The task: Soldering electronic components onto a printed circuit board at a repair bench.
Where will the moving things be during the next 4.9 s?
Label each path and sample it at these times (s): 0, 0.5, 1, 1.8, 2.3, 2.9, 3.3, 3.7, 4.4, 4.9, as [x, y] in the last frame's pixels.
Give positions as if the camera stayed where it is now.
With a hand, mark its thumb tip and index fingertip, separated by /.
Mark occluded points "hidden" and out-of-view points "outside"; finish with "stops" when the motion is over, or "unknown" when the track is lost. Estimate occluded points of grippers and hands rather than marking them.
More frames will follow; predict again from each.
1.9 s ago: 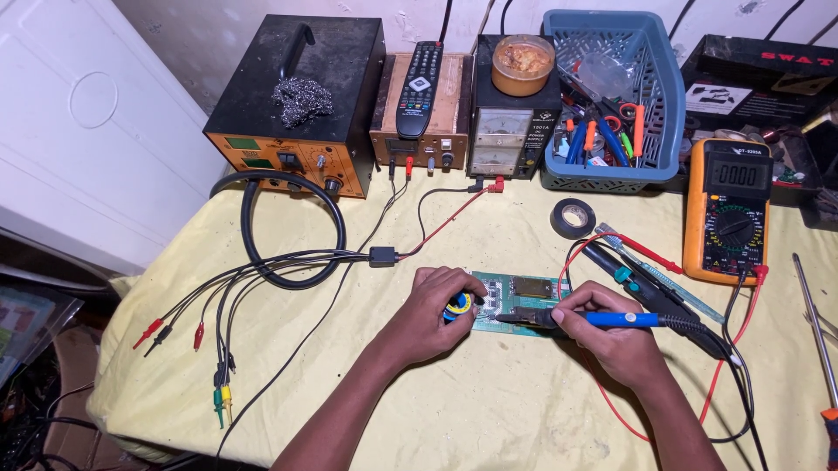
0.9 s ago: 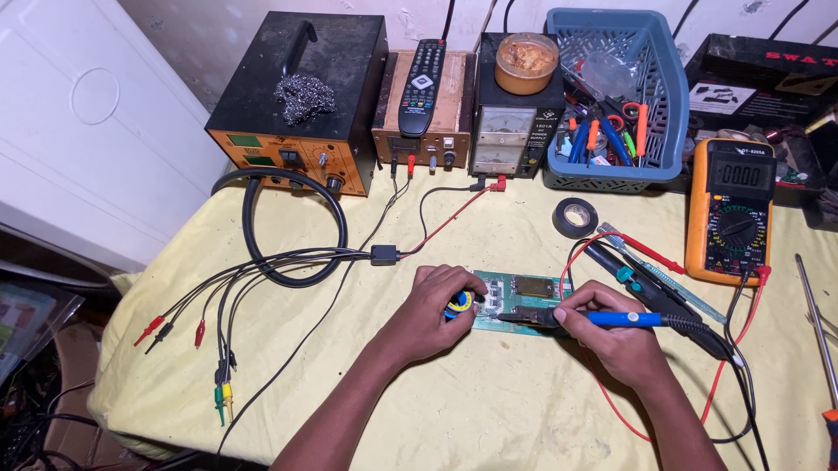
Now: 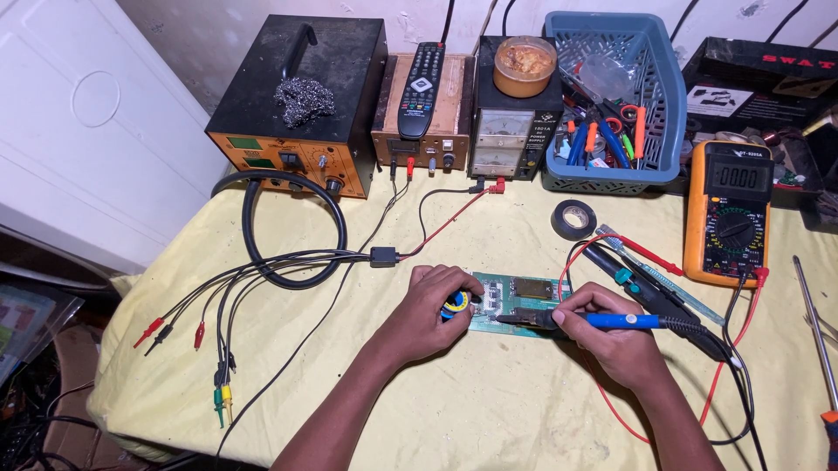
blue and yellow solder wire spool: [454, 304] [457, 305] [456, 306] [454, 302] [443, 290] [438, 285] [432, 270] [436, 277] [445, 302] [450, 291]
left hand: [468, 308]/[478, 298] [469, 312]/[481, 301] [468, 312]/[480, 302] [471, 306]/[479, 298] [469, 286]/[466, 290] [462, 280]/[461, 289] [453, 267]/[458, 260] [453, 278]/[458, 279] [468, 301]/[478, 304] [472, 305]/[475, 304]

